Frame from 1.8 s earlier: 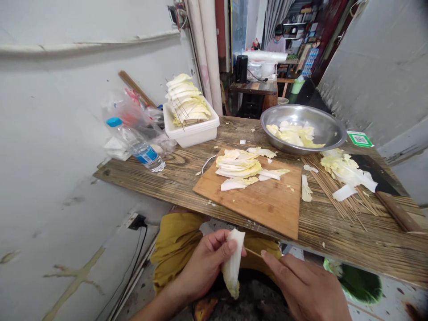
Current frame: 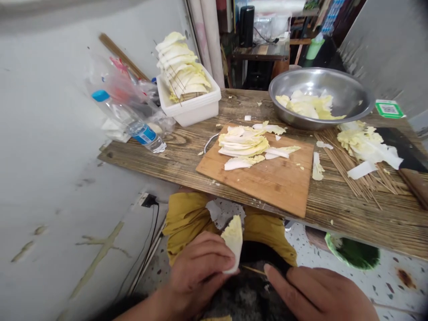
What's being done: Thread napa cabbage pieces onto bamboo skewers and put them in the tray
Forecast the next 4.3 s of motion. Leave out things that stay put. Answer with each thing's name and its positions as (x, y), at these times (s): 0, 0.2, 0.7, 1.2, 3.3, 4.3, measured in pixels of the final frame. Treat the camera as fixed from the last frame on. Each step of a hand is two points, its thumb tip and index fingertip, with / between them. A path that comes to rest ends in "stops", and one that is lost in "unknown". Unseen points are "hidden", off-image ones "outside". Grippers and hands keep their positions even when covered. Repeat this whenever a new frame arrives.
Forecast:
bamboo skewer: (254, 270) (251, 276) (250, 277) (253, 274) (279, 218) (274, 220)
napa cabbage piece: (233, 243) (237, 250) (239, 250) (240, 249) (278, 221) (280, 223)
narrow napa cabbage piece: (243, 162) (243, 162) (243, 162) (243, 162) (249, 161) (235, 211)
left hand: (235, 273)/(248, 269) (233, 276)/(245, 271) (235, 279)/(245, 275) (242, 275)/(246, 273) (231, 164)/(238, 167) (234, 186)/(231, 194)
right hand: (290, 288)/(266, 271) (290, 298)/(266, 277) (286, 289)/(263, 275) (284, 285)/(261, 274) (298, 239)/(286, 224) (303, 245)/(288, 231)

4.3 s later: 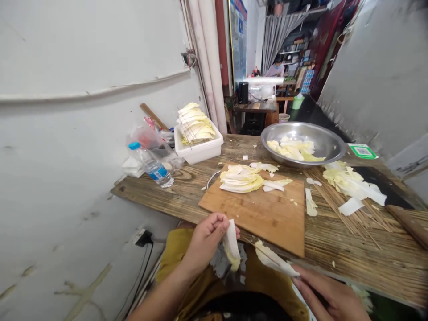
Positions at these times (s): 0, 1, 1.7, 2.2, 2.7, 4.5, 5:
bamboo skewer: (269, 257) (277, 271) (262, 282) (262, 290) (262, 292) (263, 287) (263, 293)
napa cabbage piece: (274, 259) (286, 276) (276, 274) (279, 279) (278, 280) (264, 292) (264, 296)
narrow napa cabbage piece: (231, 244) (225, 288) (235, 248) (235, 253) (237, 256) (228, 266) (228, 284)
left hand: (231, 220)/(228, 228) (229, 281)/(232, 271) (219, 269)/(231, 266) (229, 276)/(235, 278) (229, 286)/(240, 282) (231, 273)/(237, 251) (234, 299)/(236, 294)
right hand: (297, 284)/(283, 269) (317, 297)/(301, 287) (313, 309)/(286, 285) outside/(290, 290) outside/(287, 294) (282, 298)/(282, 320) unknown

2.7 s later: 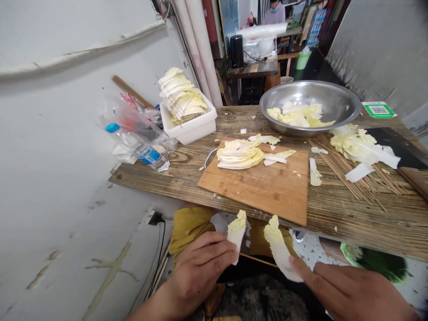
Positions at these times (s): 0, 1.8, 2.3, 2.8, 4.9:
bamboo skewer: (265, 262) (266, 258) (266, 263) (266, 269) (282, 203)
napa cabbage piece: (281, 251) (267, 262) (267, 266) (268, 271) (279, 224)
narrow napa cabbage piece: (237, 235) (229, 244) (232, 260) (239, 261) (270, 212)
left hand: (231, 261)/(241, 257) (231, 251)/(237, 228) (236, 273)/(239, 267) (245, 279)/(245, 270) (229, 160)/(228, 159)
right hand: (326, 287)/(290, 263) (285, 267)/(285, 284) unknown

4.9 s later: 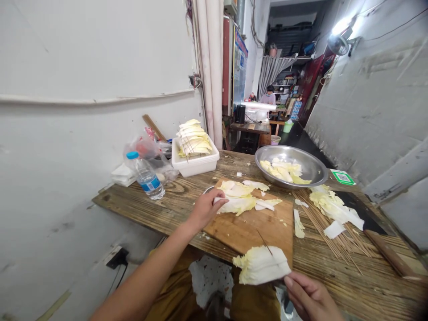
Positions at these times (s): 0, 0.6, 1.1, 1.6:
bamboo skewer: (269, 250) (257, 265) (252, 269) (251, 269)
narrow napa cabbage piece: (257, 258) (255, 260) (249, 266) (249, 267)
broad napa cabbage piece: (235, 205) (213, 227) (212, 256) (217, 254)
left hand: (226, 200)/(225, 198) (207, 235)/(207, 227) (215, 245)/(219, 240) (219, 250)/(225, 244)
right hand: (283, 277)/(273, 276) (281, 292)/(270, 287) (276, 288)/(272, 301) (276, 289)/(271, 303)

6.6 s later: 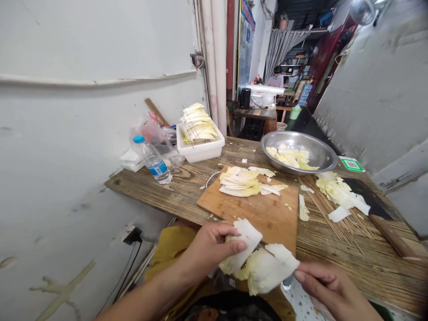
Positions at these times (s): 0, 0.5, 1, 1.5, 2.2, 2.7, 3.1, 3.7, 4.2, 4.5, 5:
bamboo skewer: (269, 252) (269, 256) (267, 243) (278, 235) (291, 225) (286, 229) (284, 232) (280, 236) (303, 239) (312, 234) (319, 238)
napa cabbage piece: (276, 272) (276, 275) (268, 260) (275, 251) (283, 241) (285, 246) (284, 249) (282, 255) (300, 255) (306, 249) (313, 252)
narrow napa cabbage piece: (263, 262) (263, 266) (259, 251) (268, 241) (278, 229) (278, 233) (276, 238) (272, 244) (290, 243) (299, 237) (305, 239)
broad napa cabbage piece: (241, 244) (243, 250) (250, 238) (260, 228) (271, 218) (270, 223) (266, 226) (261, 233) (281, 231) (289, 225) (296, 226)
long napa cabbage piece: (237, 191) (237, 191) (237, 191) (241, 193) (236, 181) (233, 191) (226, 205) (216, 225) (226, 194) (234, 212) (234, 212)
left hand: (251, 247)/(249, 245) (257, 256)/(252, 260) (264, 244)/(260, 245) (226, 193)/(231, 195) (229, 183)/(228, 172) (227, 188)/(223, 183) unknown
right hand: (294, 283)/(279, 272) (289, 284)/(278, 282) (284, 265)/(282, 283) unknown

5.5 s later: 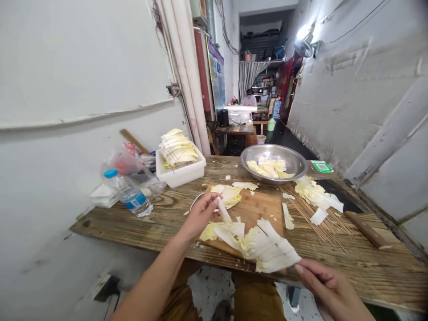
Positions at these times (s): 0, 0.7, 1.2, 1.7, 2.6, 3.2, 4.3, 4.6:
bamboo skewer: (277, 245) (247, 274) (249, 271) (250, 271) (252, 281) (260, 284) (263, 288) (261, 289)
napa cabbage piece: (279, 260) (256, 290) (258, 288) (260, 287) (266, 293) (272, 285) (275, 290) (274, 292)
narrow napa cabbage piece: (269, 250) (245, 282) (248, 279) (249, 279) (254, 286) (261, 282) (264, 286) (262, 287)
broad napa cabbage piece: (259, 238) (233, 269) (236, 267) (236, 267) (241, 275) (248, 279) (250, 282) (249, 283)
small napa cabbage strip: (224, 212) (212, 270) (217, 269) (218, 268) (231, 268) (233, 261) (236, 263) (235, 264)
left hand: (222, 199)/(223, 200) (217, 251)/(219, 241) (222, 253)/(224, 242) (223, 251)/(225, 242) (225, 269)/(231, 283) (228, 274)/(229, 281) (227, 274)/(222, 269) unknown
right hand: (293, 269)/(279, 261) (266, 299)/(255, 292) (269, 298)/(257, 296) (269, 292)/(263, 302) (277, 296)/(280, 320) (288, 300)/(282, 316) (293, 308)/outside (293, 309)/outside

